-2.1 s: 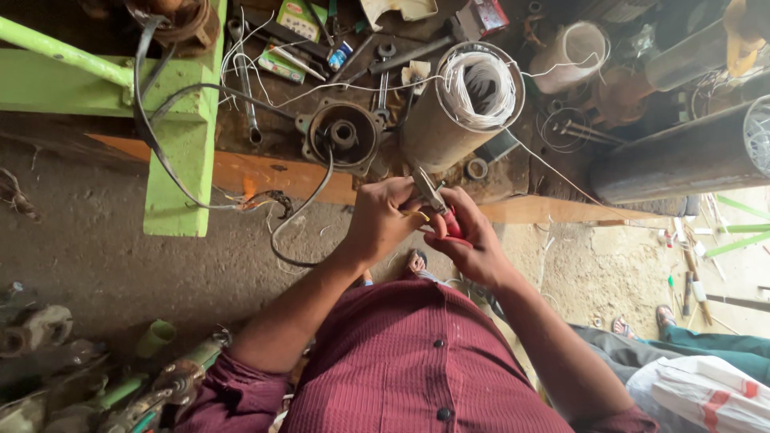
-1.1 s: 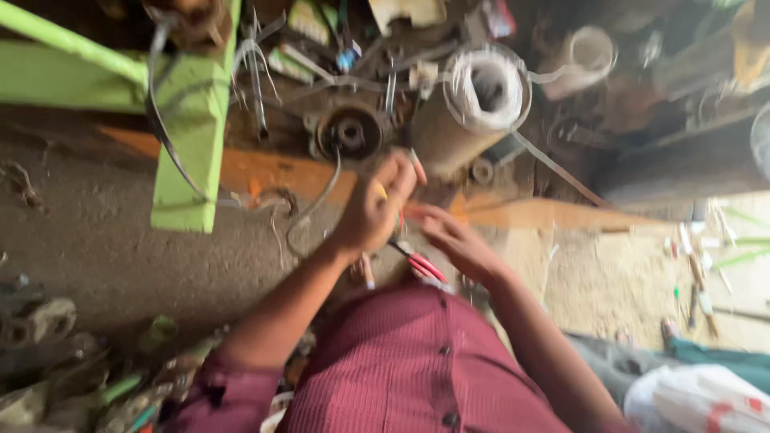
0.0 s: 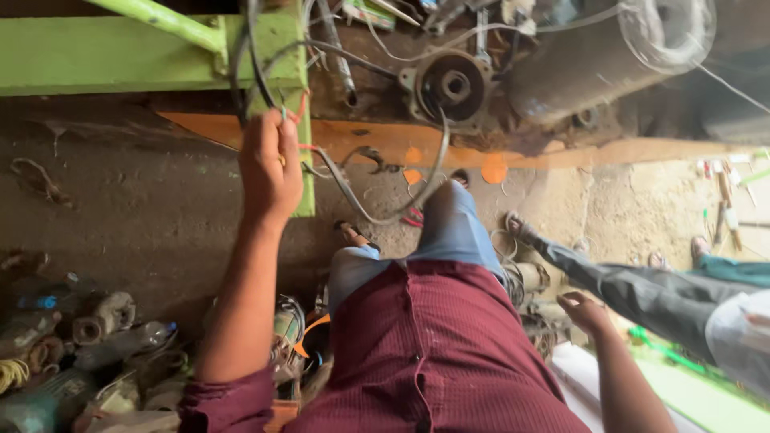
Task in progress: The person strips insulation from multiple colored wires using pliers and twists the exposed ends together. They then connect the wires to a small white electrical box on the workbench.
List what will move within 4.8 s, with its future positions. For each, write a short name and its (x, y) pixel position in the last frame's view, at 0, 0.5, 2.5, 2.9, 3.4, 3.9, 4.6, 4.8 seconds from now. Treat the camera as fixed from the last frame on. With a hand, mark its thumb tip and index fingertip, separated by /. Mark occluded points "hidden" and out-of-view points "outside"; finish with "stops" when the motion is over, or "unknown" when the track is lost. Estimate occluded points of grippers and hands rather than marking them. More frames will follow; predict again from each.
red-handled pliers: (414, 218) (414, 218) (434, 215) (533, 184) (579, 101) (593, 115) (500, 99) (506, 117)
grey cable with colored wire ends: (303, 147) (423, 141) hidden (486, 110) (596, 109) (620, 152) (491, 120) (486, 124)
left hand: (283, 122)/(286, 121) (433, 113)/(426, 117) (327, 49)/(325, 53) (500, 85)/(508, 61) (627, 63)/(613, 53) (642, 99)/(631, 95) (546, 73)/(517, 78) (533, 83)/(503, 96)
right hand: (555, 301)/(566, 298) outside (453, 212)/(459, 200) (530, 202)/(533, 201) (599, 149)/(592, 100) (626, 156)/(619, 133) (562, 132)/(573, 110) (552, 118)/(556, 103)

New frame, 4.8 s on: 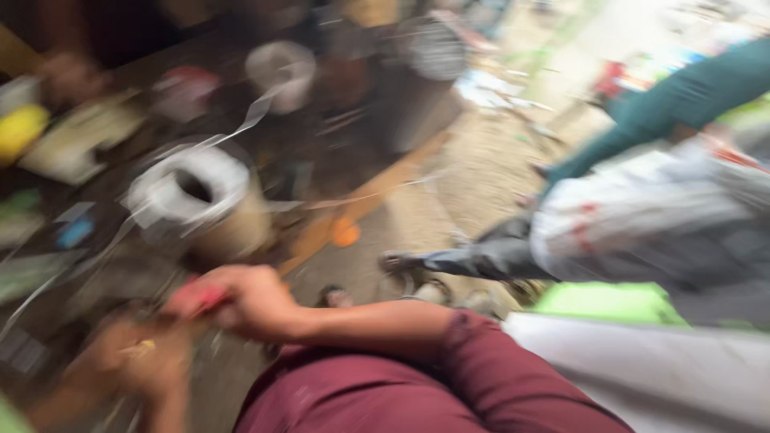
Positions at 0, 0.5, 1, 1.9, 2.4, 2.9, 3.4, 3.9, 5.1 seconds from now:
red-handled pliers: (192, 301) (220, 281) (243, 251) (261, 281) (225, 278) (234, 280) (268, 244) (262, 272) (260, 254)
grey cable with colored wire ends: (144, 349) (145, 349) (181, 336) (135, 306) (174, 336) (184, 337) (203, 324) (210, 301) (237, 273)
left hand: (166, 285)/(152, 308) (120, 305)/(127, 290) (144, 335)/(155, 324) (129, 314)/(147, 315) (158, 315)/(177, 315) (172, 310)/(189, 313) (186, 307)/(192, 301) (189, 287)/(186, 288) (276, 257)/(226, 270)
right hand: (195, 305)/(194, 287) (214, 338)/(195, 322) (232, 284)/(230, 281) (267, 315)/(257, 298) (226, 306)/(229, 285) (236, 303)/(245, 288) (269, 261)/(275, 251) (274, 305)/(265, 295) (290, 279)/(279, 267)

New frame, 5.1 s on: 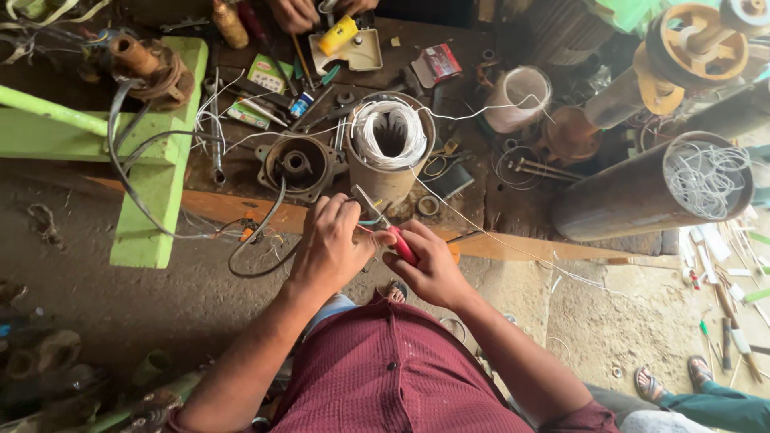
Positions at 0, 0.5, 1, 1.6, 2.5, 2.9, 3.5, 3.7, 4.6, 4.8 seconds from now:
red-handled pliers: (386, 226) (383, 229) (366, 220) (377, 235) (364, 207) (348, 224) (383, 224) (382, 225) (362, 238) (334, 254)
grey cable with colored wire ends: (361, 226) (347, 239) (327, 238) (337, 232) (285, 247) (266, 242) (282, 243) (272, 243) (269, 206) (270, 201)
left hand: (396, 239)/(357, 217) (382, 239)/(356, 236) (350, 222)/(329, 211) (362, 230)/(336, 212) (296, 199)/(290, 208) (241, 199)/(267, 223) (261, 193)/(278, 206) (240, 180)/(253, 198) (275, 210)/(287, 206) (274, 203)/(286, 203)
right hand: (389, 263)/(390, 247) (390, 272)/(380, 251) (365, 252)/(373, 242) (369, 256)/(376, 246) (345, 241)/(348, 217) (322, 257)/(320, 245) (358, 252)/(361, 242) (361, 254)/(367, 239) (338, 268)/(345, 236) (319, 291)/(327, 257)

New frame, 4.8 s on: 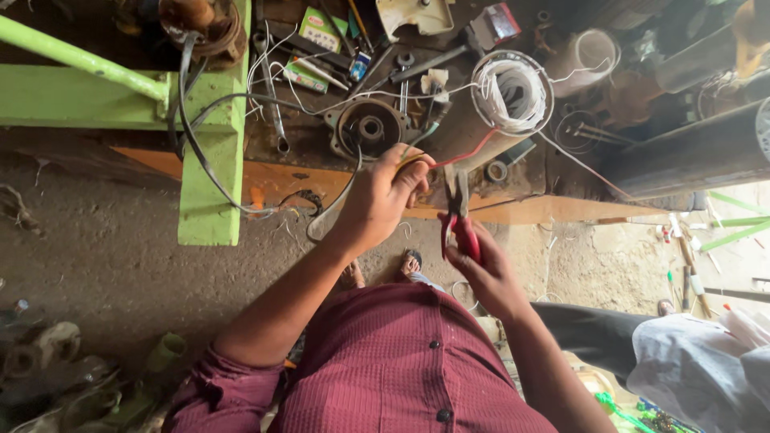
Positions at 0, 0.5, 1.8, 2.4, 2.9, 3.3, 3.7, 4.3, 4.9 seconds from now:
red-handled pliers: (458, 216) (457, 202) (445, 203) (451, 205) (466, 218) (549, 193) (537, 193) hidden hidden
grey cable with colored wire ends: (417, 162) (429, 177) (419, 186) (432, 198) (444, 219) (432, 203) (432, 210) (471, 220) (484, 224)
left hand: (427, 165)/(431, 165) (443, 180)/(440, 170) (427, 187)/(421, 183) (453, 212)/(426, 189) (456, 207)/(451, 199) (461, 197)/(432, 202) (432, 206)/(435, 200) (470, 208)/(469, 190) (499, 196)/(492, 174)
right hand: (450, 252)/(446, 220) (446, 225)/(450, 205) (437, 228)/(437, 222) (441, 235)/(442, 209) (452, 251)/(456, 215) (513, 212)/(526, 196) (531, 211)/(534, 188) (490, 83)/(500, 74) (520, 112)/(517, 108)

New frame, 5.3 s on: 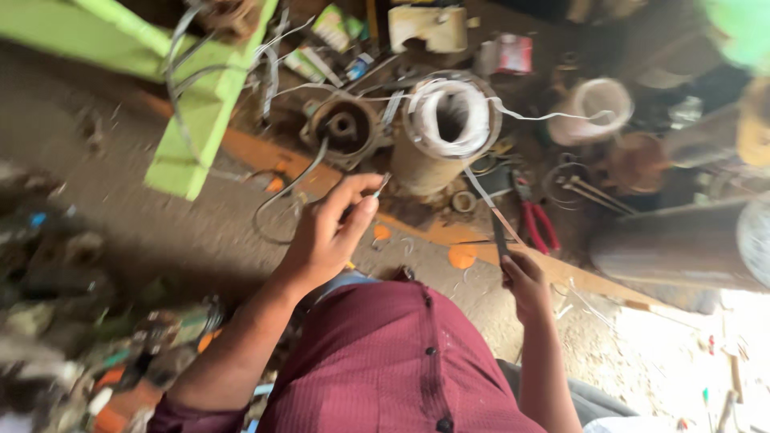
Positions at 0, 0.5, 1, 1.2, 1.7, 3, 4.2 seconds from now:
grey cable with colored wire ends: (359, 216) (312, 216) (276, 190) (287, 222) (277, 229) (287, 256) (344, 223)
flat metal knife blade: (500, 238) (496, 242) (471, 234) (456, 235) (452, 240) hidden (584, 187)
left hand: (370, 202)/(375, 182) (322, 202)/(332, 180) (292, 177)/(289, 172) (288, 168)/(298, 179) (287, 180)/(307, 174) (278, 212)/(289, 193) (371, 178)/(392, 159)
right hand: (505, 258)/(501, 255) (474, 236)/(475, 223) (429, 247)/(438, 237) (424, 258)/(433, 247) (427, 251)/(438, 241) (440, 68)/(433, 43) (607, 215)/(614, 173)

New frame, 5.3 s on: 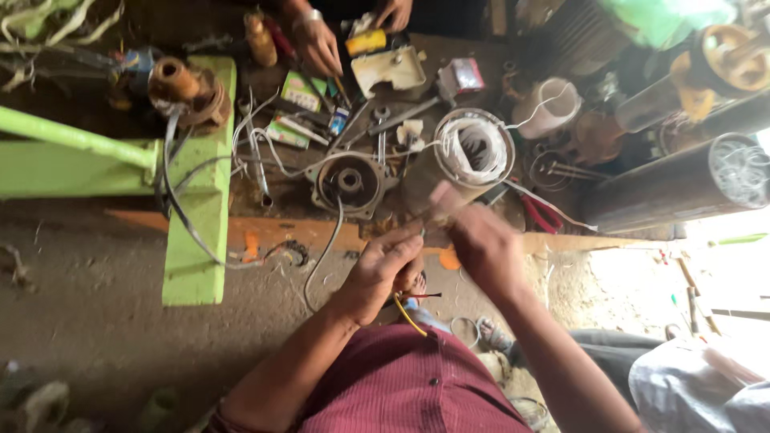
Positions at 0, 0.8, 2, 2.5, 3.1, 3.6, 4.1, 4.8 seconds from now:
grey cable with colored wire ends: (399, 292) (399, 301) (411, 306) (395, 309) (377, 316) (398, 314) stops
flat metal knife blade: (436, 214) (467, 213) (429, 231) (478, 203) (447, 280) (464, 171) (460, 169) (469, 187)
left hand: (419, 244)/(439, 233) (421, 253)/(444, 227) (430, 248)/(441, 252) (420, 256)/(441, 234) (422, 284)/(431, 267) (400, 241)/(417, 232) (395, 243)/(388, 271) (393, 245)/(422, 228)
right hand: (456, 226)/(443, 203) (475, 229)/(472, 192) (463, 243)/(444, 222) (478, 226)/(485, 198) (445, 273)/(443, 260) (475, 225)/(468, 188) (465, 222)/(468, 193) (468, 227)/(477, 191)

